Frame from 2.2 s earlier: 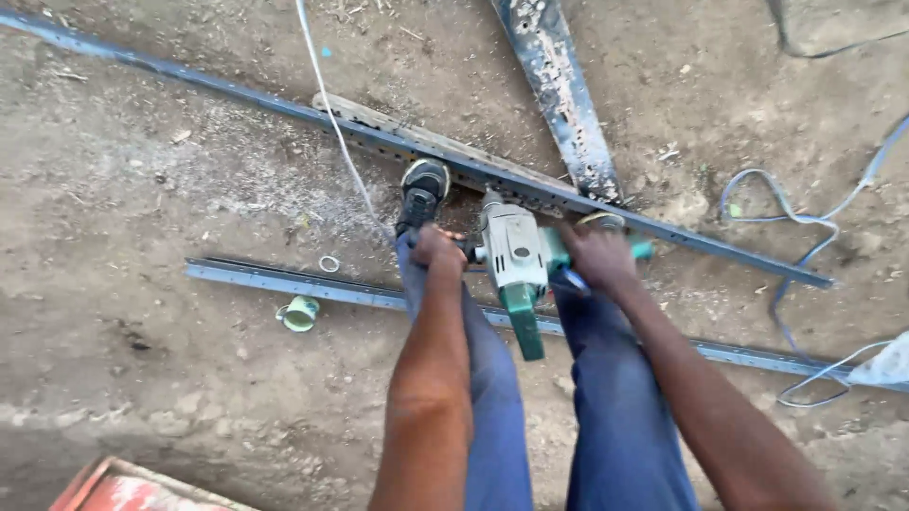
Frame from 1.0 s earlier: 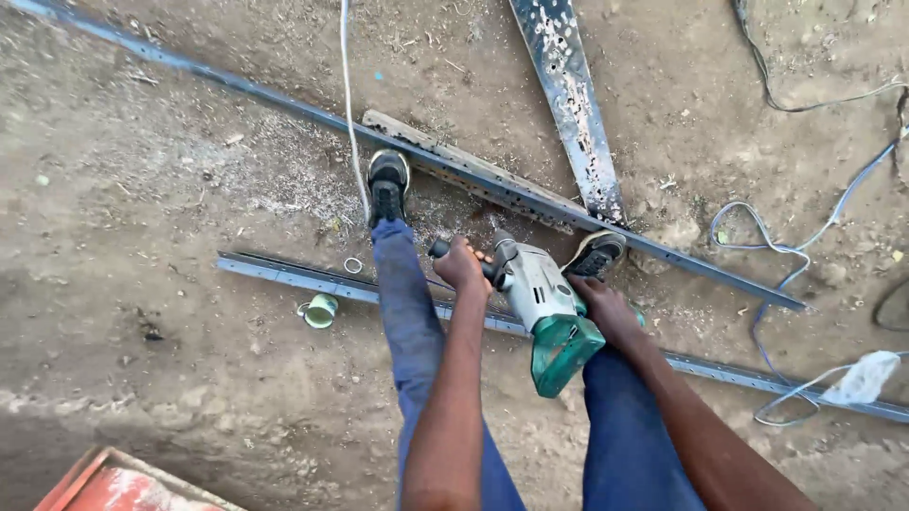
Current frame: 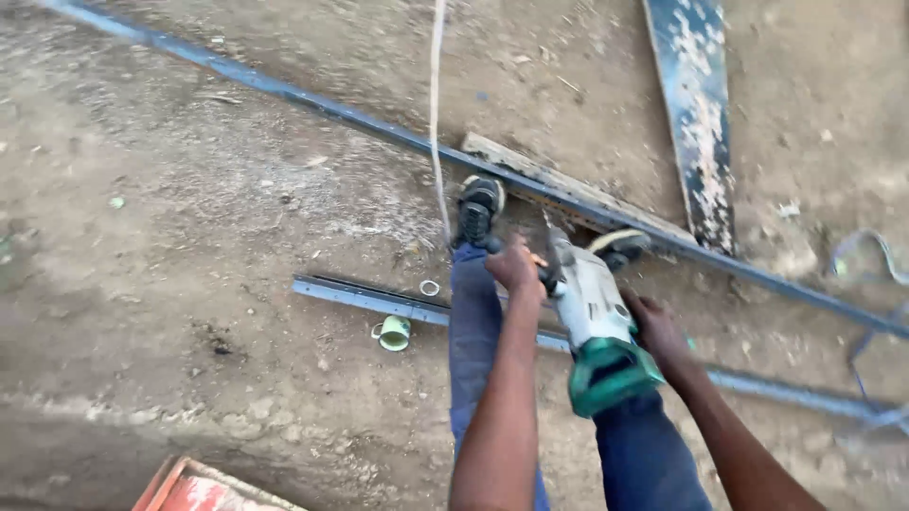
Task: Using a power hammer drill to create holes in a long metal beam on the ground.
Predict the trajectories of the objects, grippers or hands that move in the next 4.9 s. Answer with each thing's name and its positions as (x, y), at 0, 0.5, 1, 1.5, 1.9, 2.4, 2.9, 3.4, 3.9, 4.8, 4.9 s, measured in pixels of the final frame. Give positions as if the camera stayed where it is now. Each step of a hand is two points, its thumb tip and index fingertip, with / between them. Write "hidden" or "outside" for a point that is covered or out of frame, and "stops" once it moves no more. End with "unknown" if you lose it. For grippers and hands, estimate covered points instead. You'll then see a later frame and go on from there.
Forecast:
grey and green power drill: (594, 312) (596, 311) (580, 309) (583, 301) (579, 296) (585, 301) (593, 298) (587, 295) (578, 299) (597, 295) (589, 297)
left hand: (516, 244)/(509, 248) (530, 241)/(523, 243) (501, 249)/(501, 256) (503, 247)/(498, 254) (492, 244)/(493, 248) (486, 244)/(489, 246) (490, 244)/(494, 246) (493, 244)/(497, 246) (496, 262)/(494, 265) (496, 253)/(499, 255) (497, 254)/(500, 255)
right hand: (618, 334)/(613, 293) (628, 327)/(621, 289) (625, 323)/(617, 284) (637, 320)/(624, 284) (645, 306)/(632, 273) (638, 311)/(630, 278) (641, 314)/(629, 278) (647, 312)/(636, 278) (647, 312)/(631, 275) (635, 314)/(628, 268) (639, 312)/(630, 272)

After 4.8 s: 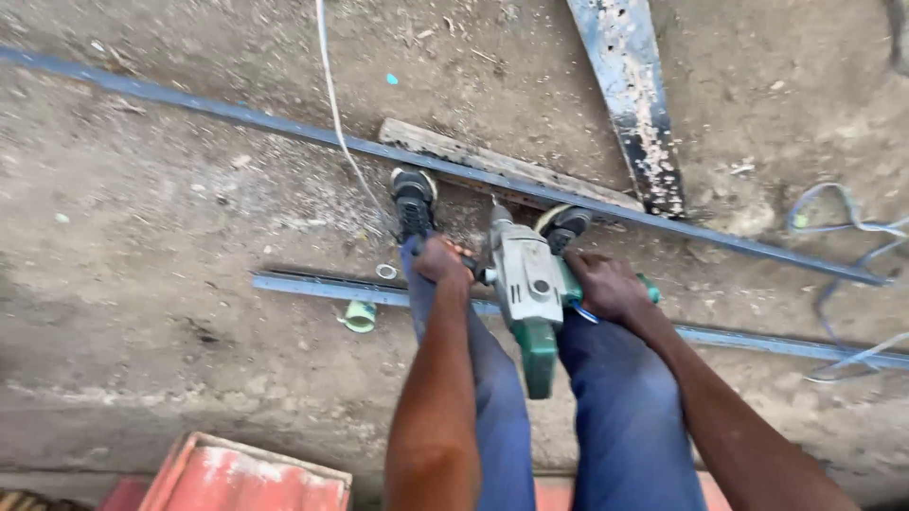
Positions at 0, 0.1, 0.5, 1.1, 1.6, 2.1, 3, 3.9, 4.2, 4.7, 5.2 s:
grey and green power drill: (530, 284) (523, 286) (524, 294) (531, 284) (513, 289) (531, 304) (515, 292) stops
right hand: (558, 309)/(560, 256) (567, 302)/(562, 260) (569, 305)/(561, 263) (570, 304)/(561, 261) (569, 300)/(557, 261) (579, 330)/(566, 284) (547, 309)/(547, 269) stops

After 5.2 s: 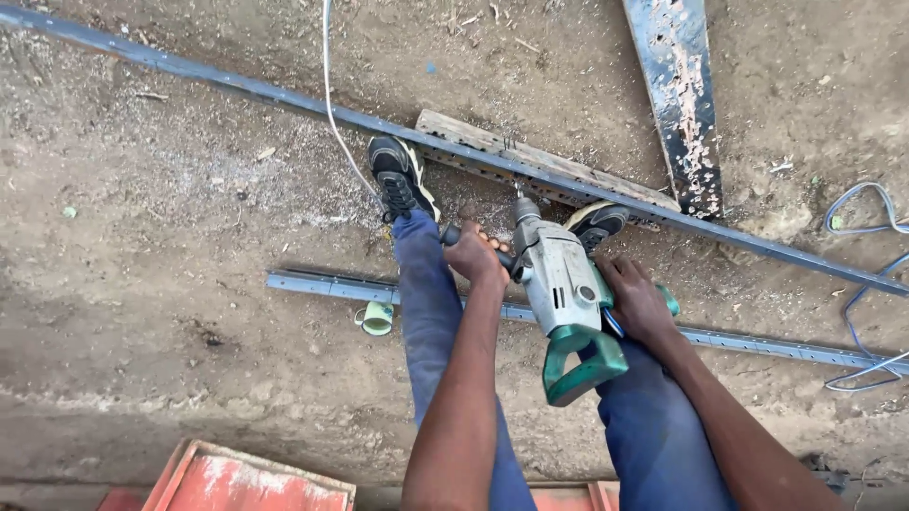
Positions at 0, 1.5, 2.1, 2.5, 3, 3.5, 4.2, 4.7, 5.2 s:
grey and green power drill: (562, 285) (539, 272) (545, 276) (546, 282) (564, 290) (544, 265) (540, 272) (547, 267) (549, 276)
left hand: (472, 229)/(468, 234) (452, 221)/(454, 222) (452, 228)/(456, 231) (449, 219)/(452, 220) (442, 215)/(446, 215) (453, 219)/(463, 220) stops

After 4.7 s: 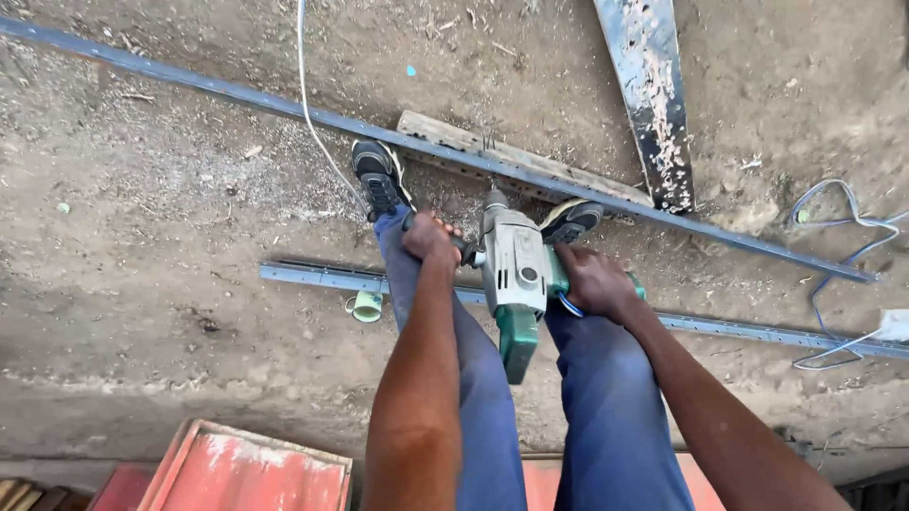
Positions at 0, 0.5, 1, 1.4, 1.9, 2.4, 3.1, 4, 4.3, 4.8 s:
grey and green power drill: (517, 270) (519, 278) (524, 277) (540, 270) (518, 277) (526, 283) (531, 272) (505, 304) (475, 280) (464, 274)
left hand: (433, 222)/(439, 225) (434, 221)/(438, 224) (432, 221)/(435, 225) (428, 234)/(429, 229) (433, 221)/(437, 222) (437, 228)/(441, 230) (444, 216)/(441, 219) (420, 243)/(418, 250) (388, 219)/(388, 228) (379, 211)/(378, 219)
right hand: (567, 295)/(557, 253) (569, 298)/(559, 255) (569, 297)/(558, 252) (578, 295)/(566, 253) (569, 297)/(560, 254) (571, 302)/(561, 256) (575, 300)/(560, 257) (541, 322)/(541, 277) (501, 303)/(512, 257) (496, 290)/(497, 251)

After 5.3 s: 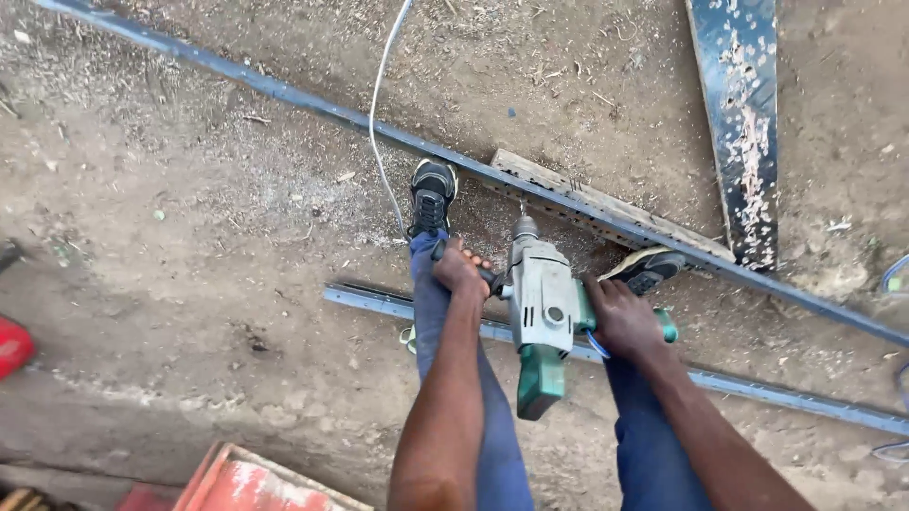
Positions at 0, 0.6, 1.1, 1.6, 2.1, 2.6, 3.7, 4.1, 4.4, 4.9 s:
grey and green power drill: (544, 304) (542, 287) (541, 287) (541, 292) (534, 290) (539, 286) (523, 297) (531, 295) (531, 295) (550, 294)
left hand: (460, 242)/(460, 249) (448, 237)/(449, 243) (442, 236)/(445, 241) (449, 232)/(452, 238) (441, 230)/(446, 236) (441, 233)/(446, 238) (420, 244)/(436, 244) (425, 242)/(435, 237) (425, 236)/(439, 231) (419, 251)/(442, 244)
right hand: (592, 320)/(586, 279) (604, 311)/(592, 272) (602, 312)/(588, 269) (596, 317)/(591, 274) (601, 307)/(589, 272) (609, 307)/(592, 274) (600, 314)/(592, 271) stops

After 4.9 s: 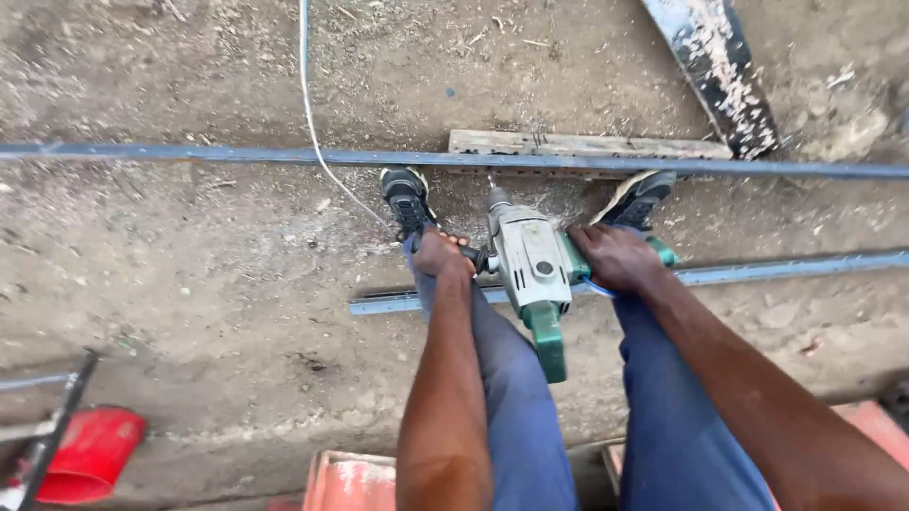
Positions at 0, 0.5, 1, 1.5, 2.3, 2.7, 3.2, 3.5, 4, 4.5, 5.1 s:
grey and green power drill: (534, 265) (518, 272) (522, 265) (522, 262) (522, 267) (519, 262) (525, 264) (514, 269) (513, 266) (518, 268) (514, 261)

